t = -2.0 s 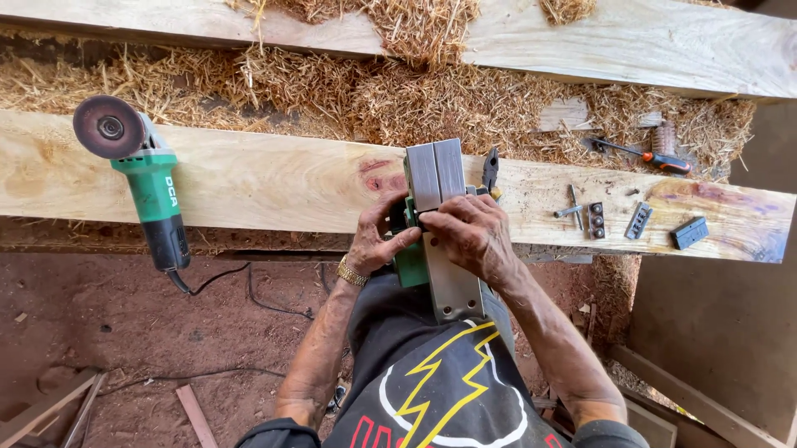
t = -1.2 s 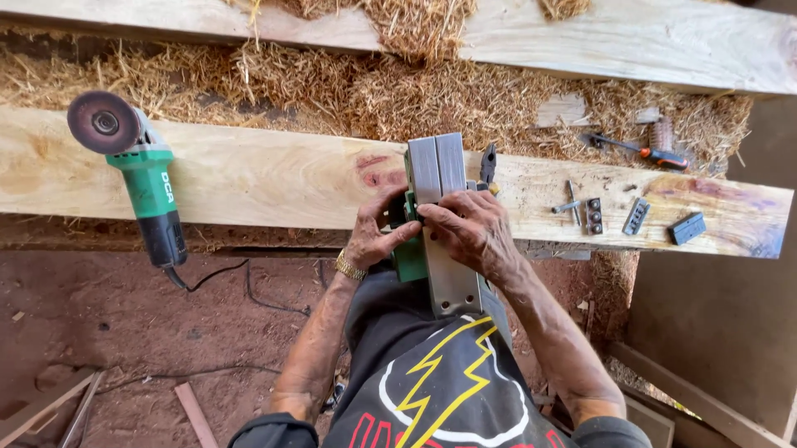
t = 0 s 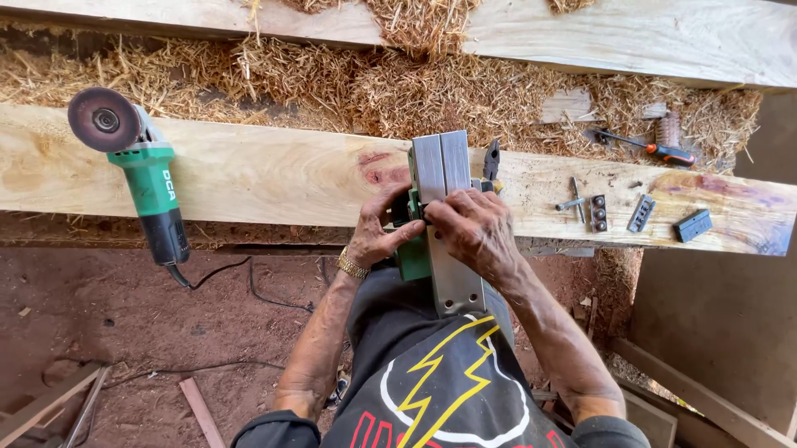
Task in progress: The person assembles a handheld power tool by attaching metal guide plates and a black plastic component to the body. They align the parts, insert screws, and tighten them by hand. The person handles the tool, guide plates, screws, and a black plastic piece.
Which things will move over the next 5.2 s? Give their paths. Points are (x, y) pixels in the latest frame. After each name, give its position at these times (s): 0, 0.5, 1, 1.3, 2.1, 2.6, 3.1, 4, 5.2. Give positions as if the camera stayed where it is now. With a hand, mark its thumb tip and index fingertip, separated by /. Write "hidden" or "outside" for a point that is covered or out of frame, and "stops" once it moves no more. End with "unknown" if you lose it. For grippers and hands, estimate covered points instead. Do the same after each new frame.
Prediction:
green electric planer with metal sole: (442, 220) (441, 218) (441, 219) (443, 219) (445, 219) (444, 216) (441, 213) (426, 213) (430, 214)
small metal bolt: (635, 184) (635, 184) (635, 184) (635, 184) (635, 184) (635, 184) (635, 184) (640, 191) (431, 204)
left hand: (420, 226)/(412, 185) (419, 226)/(411, 184) (420, 224)/(412, 183) (422, 225)/(413, 184) (421, 224)/(412, 182) (417, 221)/(410, 180) (411, 217)/(406, 177) (409, 206)/(397, 185) (419, 208)/(404, 181)
right hand: (430, 221)/(432, 211) (431, 221)/(429, 209) (434, 223)/(428, 209) (430, 219)/(431, 209) (434, 217)/(433, 209) (440, 221)/(432, 205) (431, 217)/(433, 205) (630, 179)/(657, 171) (448, 211)/(436, 199)

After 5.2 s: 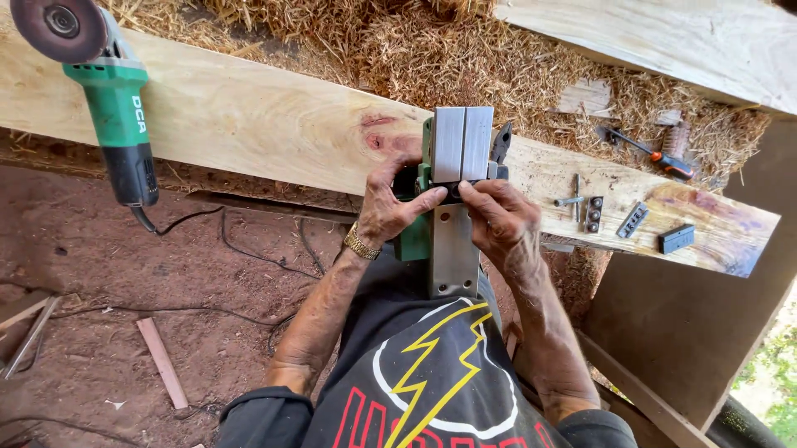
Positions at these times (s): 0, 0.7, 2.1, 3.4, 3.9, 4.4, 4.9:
green electric planer with metal sole: (453, 199) (459, 209) (452, 216) (459, 218) (465, 216) (464, 203) (465, 207)
left hand: (442, 190)/(429, 159) (437, 203)/(433, 163) (432, 207)/(431, 167) (441, 205)/(442, 165) (445, 201)/(445, 163) (444, 195)/(442, 157) (448, 195)/(444, 165)
right hand: (472, 198)/(463, 184) (462, 200)/(470, 196) (470, 210)/(468, 192) (460, 192)/(473, 191) (462, 194)/(483, 196) stops

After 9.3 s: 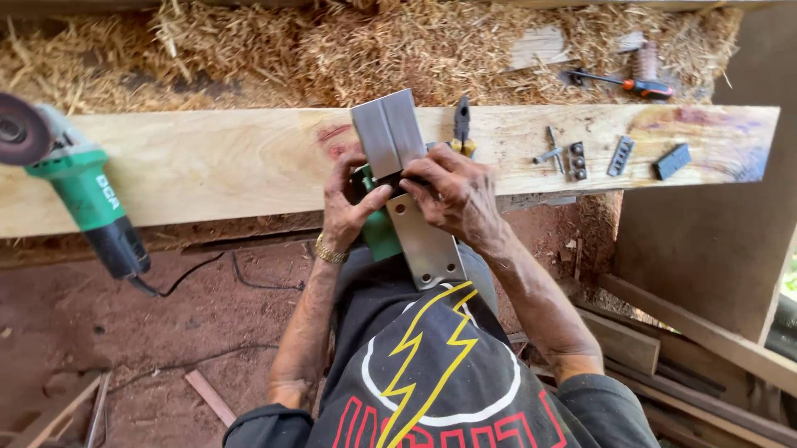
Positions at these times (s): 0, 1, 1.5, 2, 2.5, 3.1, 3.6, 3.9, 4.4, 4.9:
green electric planer with metal sole: (401, 190) (405, 189) (406, 170) (419, 167) (419, 170) (412, 171) (396, 166) (364, 180) (359, 191) (358, 187)
metal T-handle socket wrench: (553, 152) (553, 152) (553, 152) (552, 142) (503, 155) (453, 164) (442, 149) (420, 146) (373, 138) (373, 134)
left hand: (387, 190)/(372, 162) (388, 191)/(368, 160) (416, 162)/(382, 137) (421, 157)/(385, 132) (420, 161)/(385, 137) (413, 165)/(380, 139) (391, 164)/(356, 148) (346, 190)/(320, 166) (339, 203)/(316, 179) (345, 202)/(324, 177)
right hand: (403, 183)/(410, 174) (419, 240)/(468, 180) (422, 215)/(427, 176) (550, 156)/(542, 152) (533, 135)/(482, 150) (429, 175)/(430, 146) (421, 169)/(428, 135) (385, 158)/(371, 132) (375, 172)/(355, 141) (373, 164)/(356, 135)

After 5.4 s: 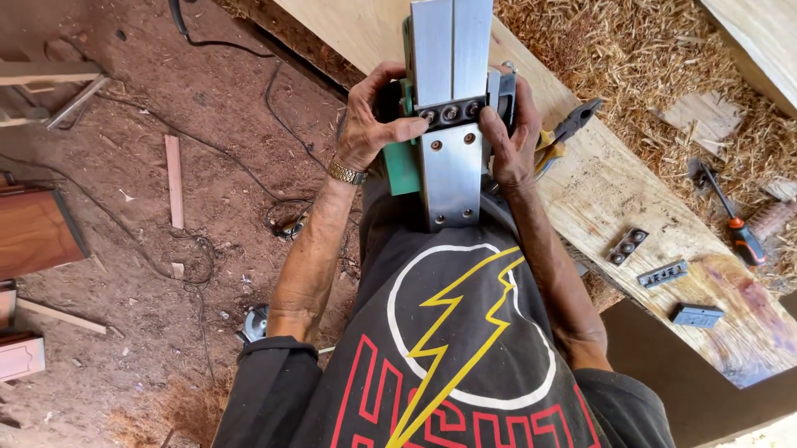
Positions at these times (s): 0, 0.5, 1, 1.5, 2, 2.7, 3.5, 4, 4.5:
metal T-handle socket wrench: (508, 77) (501, 130) (488, 123) (468, 126) (462, 125) (434, 130) (527, 124) (527, 121) (527, 131)
right hand: (485, 113)/(491, 73) (464, 131)/(478, 109) (491, 119)/(479, 106) (449, 129)/(451, 112) (471, 138)/(450, 117) (438, 143)/(425, 125) (465, 140)/(484, 118) (489, 125)/(502, 89) (491, 124)/(503, 99)

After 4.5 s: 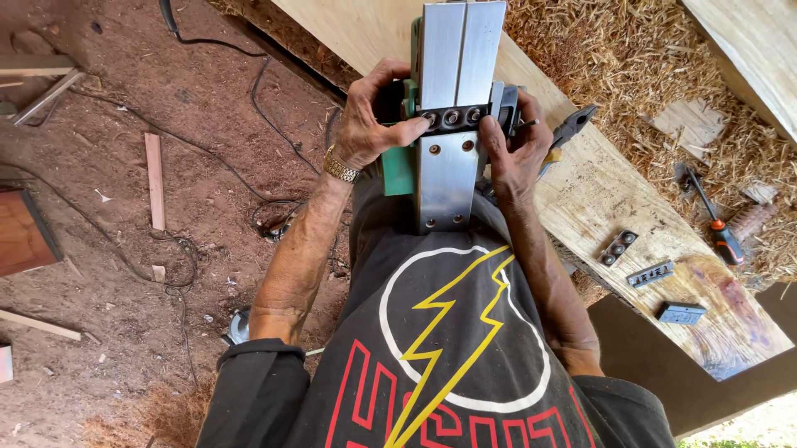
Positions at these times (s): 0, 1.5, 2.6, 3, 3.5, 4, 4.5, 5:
green electric planer with metal sole: (448, 123) (508, 145) (513, 144) stops
metal T-handle socket wrench: (524, 127) (554, 154) (531, 154) (531, 154) (523, 162) (554, 172) (534, 156) (531, 147)
left hand: (423, 124)/(422, 79) (529, 143)/(519, 92) (524, 145)/(510, 96) stops
right hand: (487, 119)/(500, 94) (529, 150)/(548, 118) (514, 185)/(535, 152) (515, 182)/(533, 156) (529, 152)/(532, 153) (562, 164)/(559, 167) (523, 171)/(541, 157) (520, 157)/(538, 158)

